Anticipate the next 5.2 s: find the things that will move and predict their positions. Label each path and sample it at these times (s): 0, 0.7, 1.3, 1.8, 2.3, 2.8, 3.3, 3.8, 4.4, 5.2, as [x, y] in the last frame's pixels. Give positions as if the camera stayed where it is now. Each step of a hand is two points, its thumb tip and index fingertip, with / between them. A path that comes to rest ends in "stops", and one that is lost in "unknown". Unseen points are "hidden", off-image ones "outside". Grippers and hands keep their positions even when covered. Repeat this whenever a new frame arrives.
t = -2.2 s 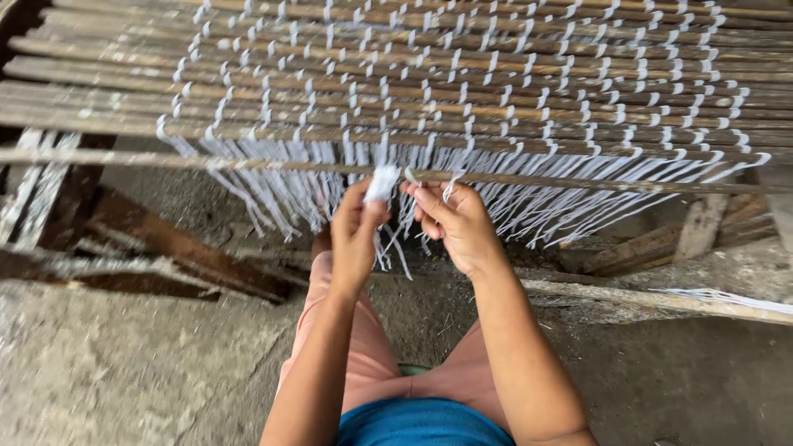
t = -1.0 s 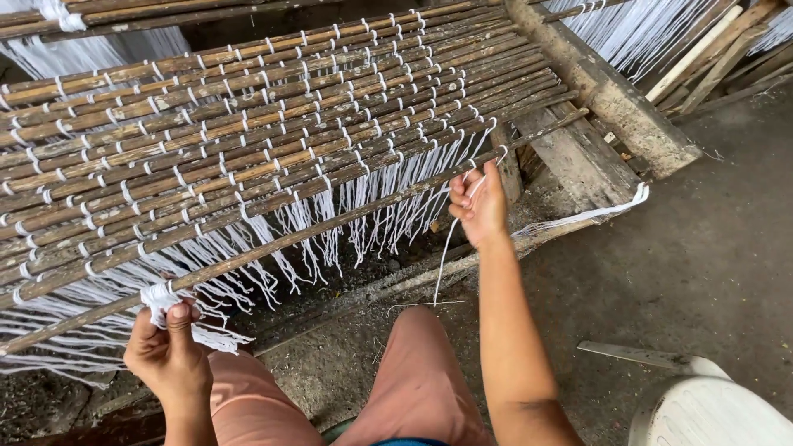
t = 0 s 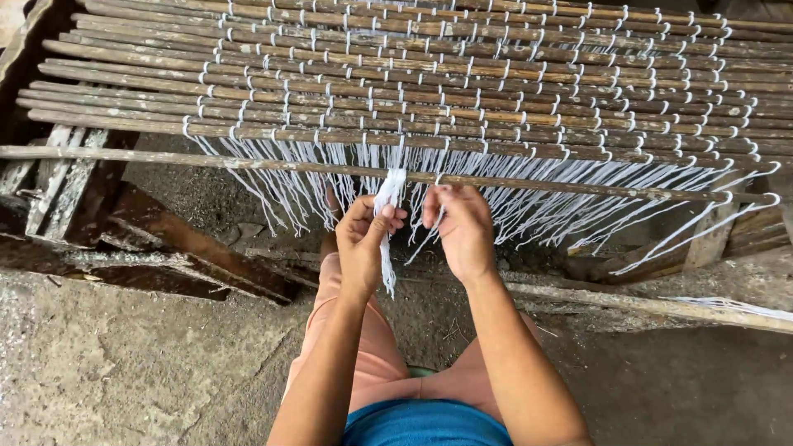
bunch of white strings: [390, 195] [389, 192] [358, 188] [357, 188] [361, 191] [374, 193] [369, 191] [372, 190] [359, 191] [366, 194]
left hand: [390, 206]/[392, 207] [391, 202]/[396, 205] [370, 196]/[372, 197] [370, 200]/[369, 195] [375, 199]/[379, 206] [380, 207]/[382, 204] [370, 207]/[375, 206] [370, 206]/[376, 204] [368, 202]/[370, 196] [367, 201]/[370, 203]
right hand: [441, 192]/[436, 191] [434, 183]/[429, 184] [579, 197]/[564, 211] [639, 205]/[634, 212] [511, 251]/[500, 262] [386, 204]/[382, 187] [393, 205]/[391, 187] [393, 189]/[392, 182] [531, 195]/[512, 196] [505, 237]/[483, 249]

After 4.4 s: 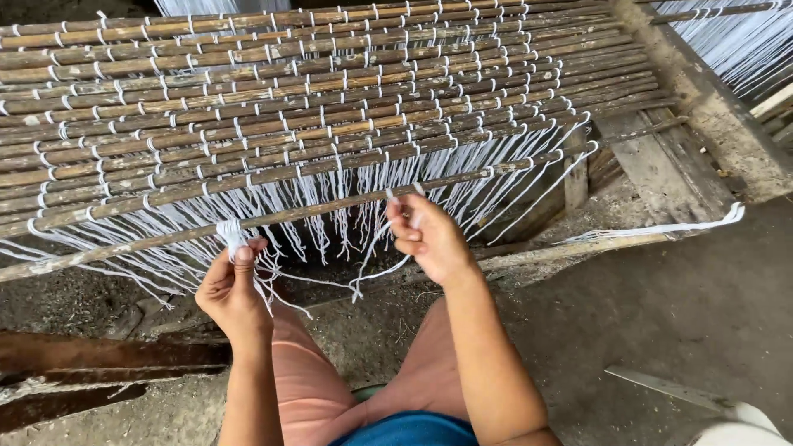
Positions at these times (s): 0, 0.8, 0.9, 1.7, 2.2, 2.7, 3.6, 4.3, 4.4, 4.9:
left hand: [248, 247]/[248, 240] [248, 247]/[252, 247] [250, 247]/[260, 248] [235, 257]/[249, 253] [235, 257]/[246, 257] [236, 258]/[249, 254] [239, 252]/[248, 239] [238, 244]/[246, 235] stops
right hand: [407, 195]/[390, 200] [405, 237]/[390, 253] [394, 245]/[388, 261] [390, 330]/[404, 328] [300, 217]/[294, 213] [270, 231]/[267, 226] [267, 226]/[263, 219] [333, 213]/[315, 235] [355, 207]/[337, 227] [364, 222]/[335, 250]

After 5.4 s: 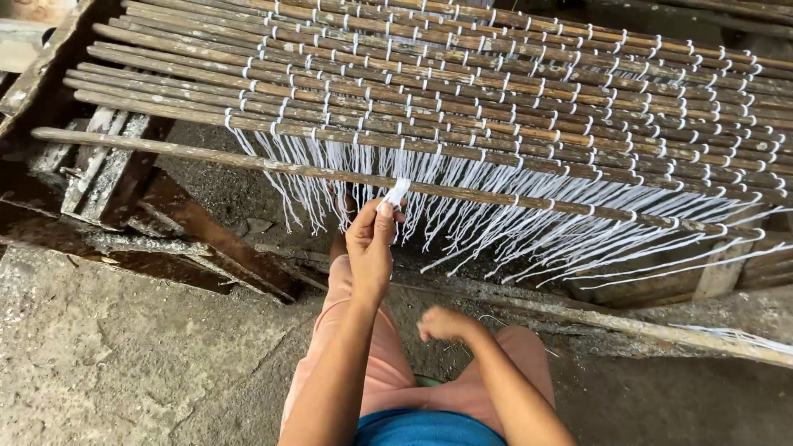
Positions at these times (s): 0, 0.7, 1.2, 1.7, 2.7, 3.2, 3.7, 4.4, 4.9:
bunch of white strings: [396, 195] [393, 191] [392, 189] [393, 190] [389, 191] [388, 191] [391, 191] [393, 193] [323, 180]
left hand: [385, 203]/[402, 202] [379, 199]/[389, 198] [387, 199]/[397, 200] [388, 197]/[398, 197] [380, 200]/[390, 201] [383, 199]/[396, 200] [386, 198]/[399, 200] [378, 203]/[387, 201] [307, 188]/[320, 192]
right hand: [419, 330]/[426, 342] [414, 196]/[414, 192] [399, 191]/[400, 183] [414, 191]/[412, 188] [426, 191]/[424, 190] [453, 200]/[424, 215] [450, 209]/[412, 230] [394, 246]/[383, 269] [362, 187]/[358, 183]

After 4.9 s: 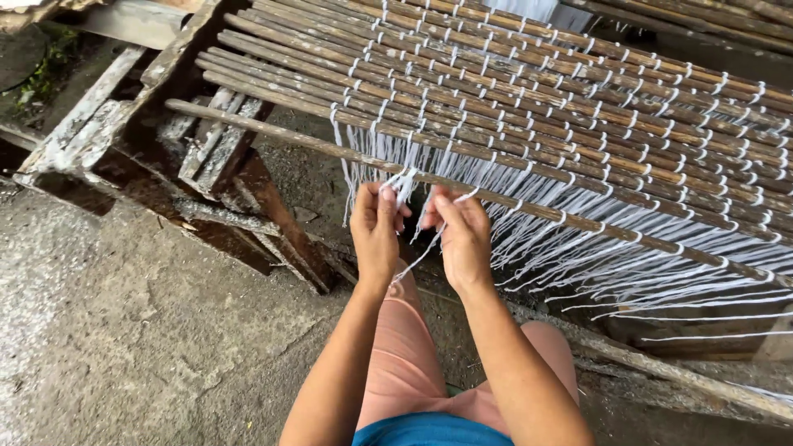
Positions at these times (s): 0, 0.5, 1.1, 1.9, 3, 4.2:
bunch of white strings: [400, 183] [398, 188] [398, 187] [401, 190] [351, 167] [345, 166]
left hand: [385, 189]/[395, 195] [386, 202]/[396, 204] [389, 197]/[400, 200] [389, 202]/[397, 201] [332, 176]/[342, 178] [354, 188]/[369, 153]
right hand: [437, 196]/[433, 191] [432, 185]/[431, 184] [458, 198]/[435, 204] [428, 325]/[436, 326] [409, 207]/[391, 204] [402, 207]/[388, 202]

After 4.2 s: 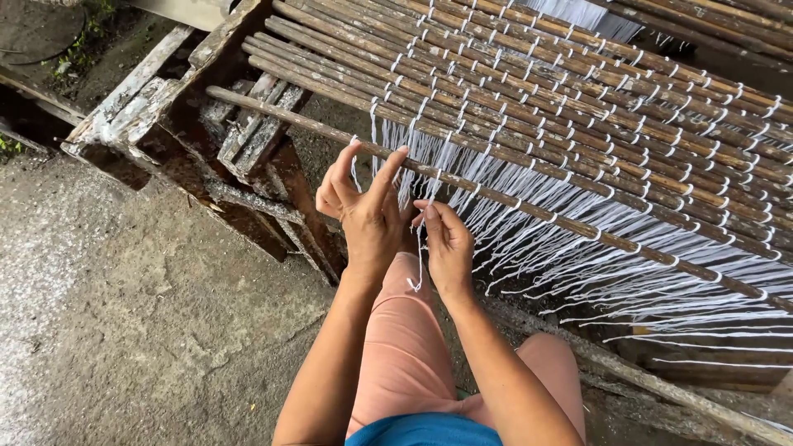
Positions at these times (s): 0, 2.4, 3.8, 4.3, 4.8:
long wooden stick: [502, 198] [568, 193] [571, 177] stops
long wooden stick: hidden hidden hidden [579, 142] [577, 208]
bunch of white strings: hidden hidden hidden [562, 224] [451, 227]
left hand: [384, 183]/[405, 151] [333, 95]/[360, 23] [366, 113]/[329, 44] [609, 118]/[644, 127] [482, 170]/[477, 182]
right hand: [429, 207]/[415, 201] outside unknown

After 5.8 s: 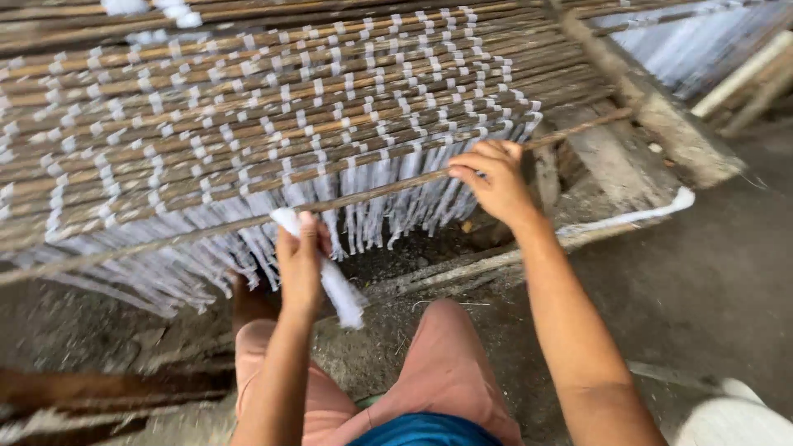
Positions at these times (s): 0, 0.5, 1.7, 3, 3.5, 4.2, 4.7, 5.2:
bunch of white strings: [312, 248] [286, 235] [282, 242] [238, 242] [219, 235] [223, 233] [246, 237] [238, 242]
left hand: [307, 214]/[321, 231] [285, 240]/[295, 236] [310, 241]/[304, 247] [212, 239]/[237, 260] [199, 229]/[209, 255] [202, 224]/[213, 260] [247, 253]/[242, 245] [242, 252]/[250, 248]
right hand: [450, 172]/[448, 168] [318, 235]/[307, 228] [303, 242]/[301, 233] [291, 232]/[283, 236] [338, 211]/[326, 219] [528, 147]/[513, 156] [405, 274]/[413, 284] [272, 231]/[266, 227]

